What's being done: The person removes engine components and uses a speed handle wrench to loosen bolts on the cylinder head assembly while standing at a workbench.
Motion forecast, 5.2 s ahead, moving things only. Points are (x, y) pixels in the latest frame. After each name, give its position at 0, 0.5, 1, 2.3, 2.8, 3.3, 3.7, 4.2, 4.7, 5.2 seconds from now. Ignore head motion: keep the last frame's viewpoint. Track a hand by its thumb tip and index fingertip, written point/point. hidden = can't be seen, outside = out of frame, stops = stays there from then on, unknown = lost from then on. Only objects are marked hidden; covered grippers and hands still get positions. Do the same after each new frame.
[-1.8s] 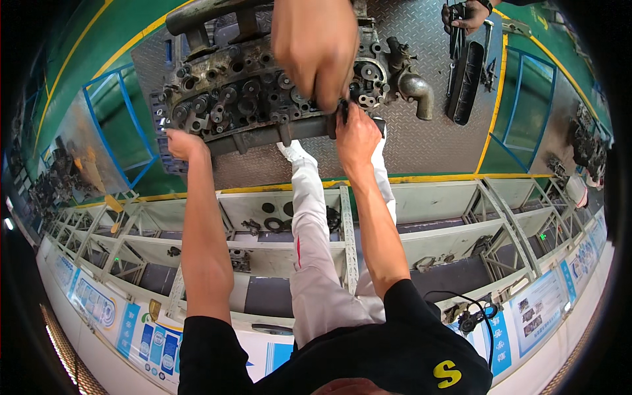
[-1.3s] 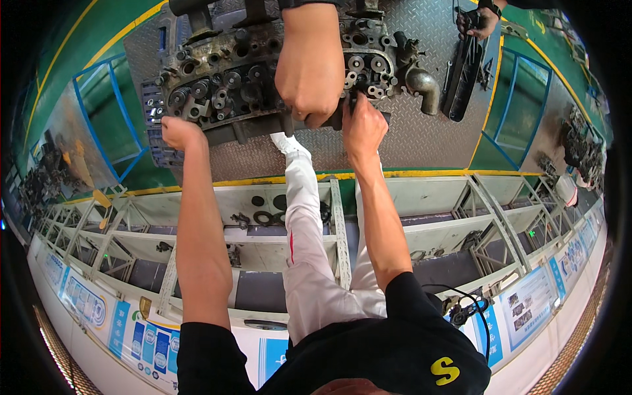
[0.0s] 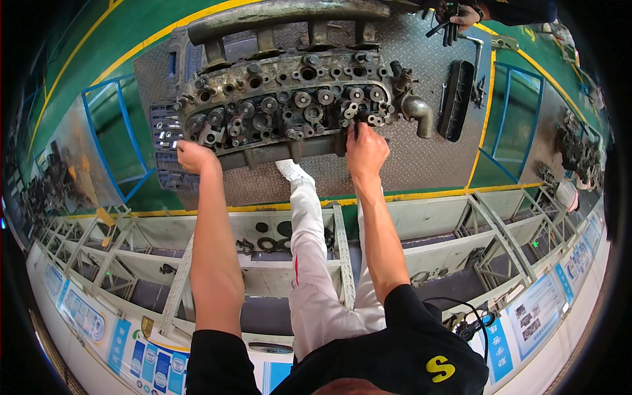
long dark cylinder head bolt: (355, 128) (321, 135) (324, 137) (355, 129) (362, 129) (380, 138) (378, 134) (378, 137) (374, 133) (385, 131)
left hand: (177, 143)/(184, 141) (182, 141)/(192, 139) (186, 131)/(186, 135) (174, 143)/(183, 139) (177, 141)/(185, 138) (173, 143)/(182, 140) (173, 143)/(182, 141) (180, 137)/(186, 135) (176, 146)/(185, 144) (179, 143)/(190, 141)
right hand: (353, 127)/(359, 133) (321, 138)/(323, 126) (320, 137)/(328, 128) (351, 129)/(359, 121) (355, 128)/(366, 126) (390, 155)/(400, 150) (387, 145)/(399, 138) (373, 136)/(381, 126) (366, 132)/(377, 131) (377, 123)/(387, 127)

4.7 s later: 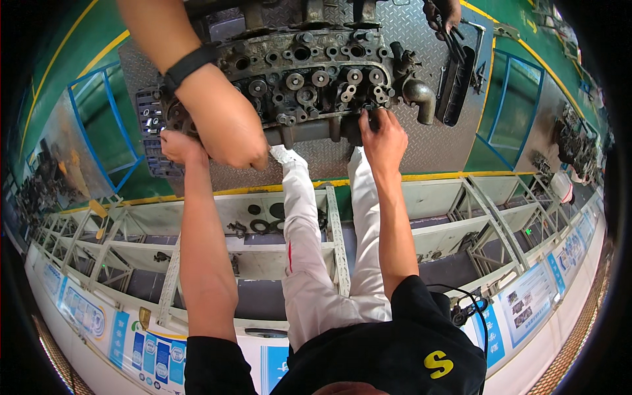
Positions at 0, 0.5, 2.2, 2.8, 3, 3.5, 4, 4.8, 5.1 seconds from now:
long dark cylinder head bolt: (372, 117) (385, 115) hidden hidden hidden hidden hidden hidden hidden
left hand: (161, 134)/(171, 131) (164, 131)/(176, 127) (161, 113)/(160, 106) (170, 123)/(180, 117) (170, 122)/(178, 117) (181, 116)/(185, 113) (196, 111)/(201, 109) (179, 126)/(182, 124) (170, 130)/(171, 121)
right hand: (364, 115)/(375, 114) (376, 106)/(387, 110) (381, 134)/(385, 122) (385, 138)/(390, 124) (356, 141)/(363, 117) (258, 202)/(245, 189) (260, 146)/(252, 124) (402, 154)/(406, 137) (473, 99)/(474, 91)

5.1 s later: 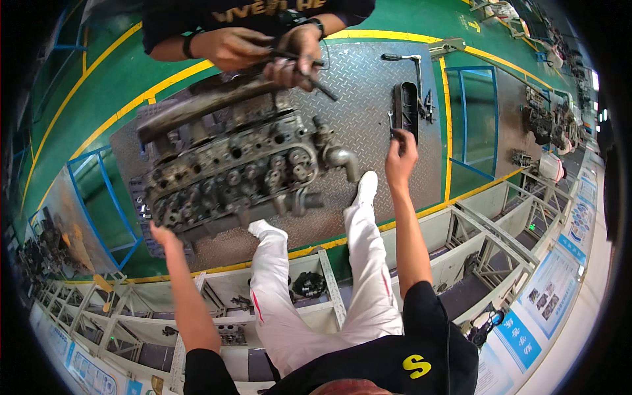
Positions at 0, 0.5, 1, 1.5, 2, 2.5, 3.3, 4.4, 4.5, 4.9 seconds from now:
short steel socket: hidden (289, 75) (323, 88) (375, 114) (301, 195) (294, 193) (294, 204) (301, 197) (295, 202) (295, 192)
left hand: (156, 220)/(156, 212) (129, 239)/(135, 230) (119, 233)/(123, 226) (127, 201)/(130, 199) (134, 204)/(136, 202) (139, 208)/(139, 204) (139, 209)/(141, 206) (130, 220)/(133, 220) (130, 226)/(132, 224) (138, 216)/(140, 214)
right hand: (395, 140)/(394, 132) (305, 95)/(300, 81) (296, 88)/(292, 87) (375, 111)/(375, 99) (305, 181)/(295, 175) (305, 176)/(289, 174) (299, 193)/(294, 183) (293, 193)/(302, 177) (301, 191)/(295, 187) (289, 186)/(306, 171)

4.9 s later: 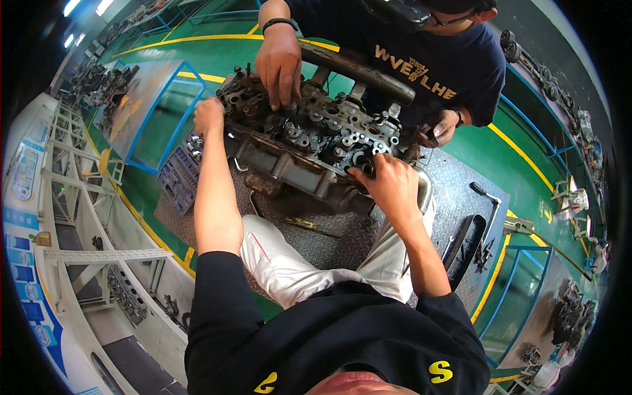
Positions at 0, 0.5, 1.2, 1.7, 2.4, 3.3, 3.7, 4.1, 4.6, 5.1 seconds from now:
short steel socket: (363, 164) (370, 169) (366, 169) (367, 169) (361, 169) (366, 173) (368, 169) (375, 174) (363, 174) (365, 169)
left hand: (208, 99)/(207, 107) (209, 98)/(211, 108) (209, 98)/(207, 107) (209, 98)/(208, 107) (211, 98)/(205, 102) (212, 94)/(215, 97) (216, 96)/(218, 100) (210, 98)/(207, 106) (202, 97)/(198, 108) (203, 100)/(199, 109)
right hand: (355, 172)/(380, 172) (362, 176)/(379, 168) (362, 176)/(377, 162) (365, 178)/(371, 162) (354, 167)/(384, 163) (369, 182)/(367, 160) (359, 176)/(373, 156) (360, 174)/(378, 165) (352, 187)/(382, 183) (356, 179)/(378, 171)

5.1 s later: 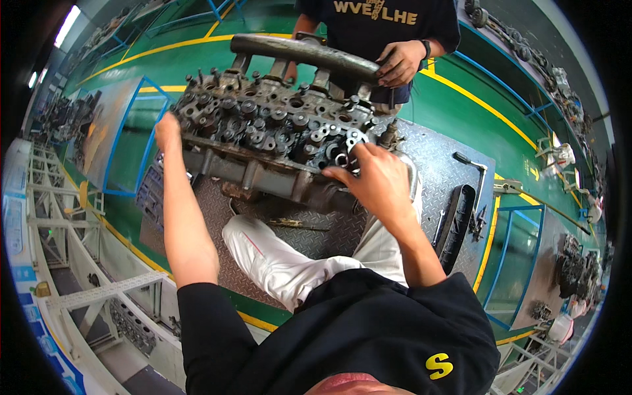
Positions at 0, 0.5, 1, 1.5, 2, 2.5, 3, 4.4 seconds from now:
short steel socket: (342, 159) (349, 165) (352, 165) (351, 160) (365, 149) (382, 199) (348, 164) (346, 162)
left hand: (166, 112)/(165, 121) (172, 108)/(171, 117) (165, 107)/(167, 113) (160, 101)/(166, 104) (167, 97)/(171, 103) (168, 103)/(174, 103) (166, 108)/(171, 108) (166, 101)/(166, 110)
right hand: (334, 171)/(357, 158) (345, 174)/(348, 155) (344, 153)/(377, 157) (343, 163)/(369, 157) (364, 152)/(370, 137) (362, 181)/(368, 183) (355, 170)/(349, 159) (354, 175)/(351, 161)

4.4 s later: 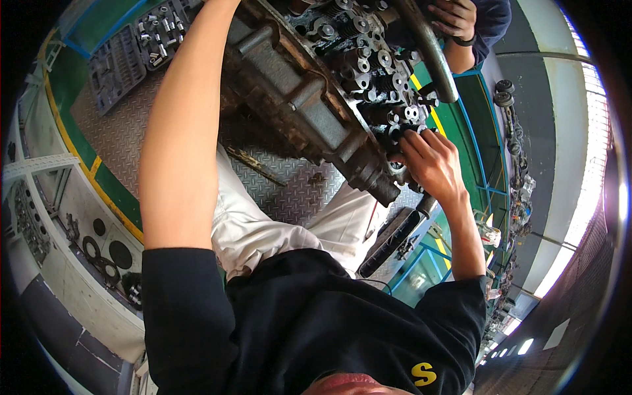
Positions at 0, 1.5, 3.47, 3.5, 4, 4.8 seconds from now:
short steel socket: (400, 141) (387, 117) (418, 119) (427, 117) (415, 129) hidden
left hand: outside outside outside (257, 4)/outside (299, 41)/(282, 10) (294, 44)/(278, 14)
right hand: (399, 157)/(407, 144) (394, 135)/(399, 126) (408, 116)/(409, 116) (419, 111)/(417, 114) (404, 130)/(412, 119) (399, 118)/(399, 109)

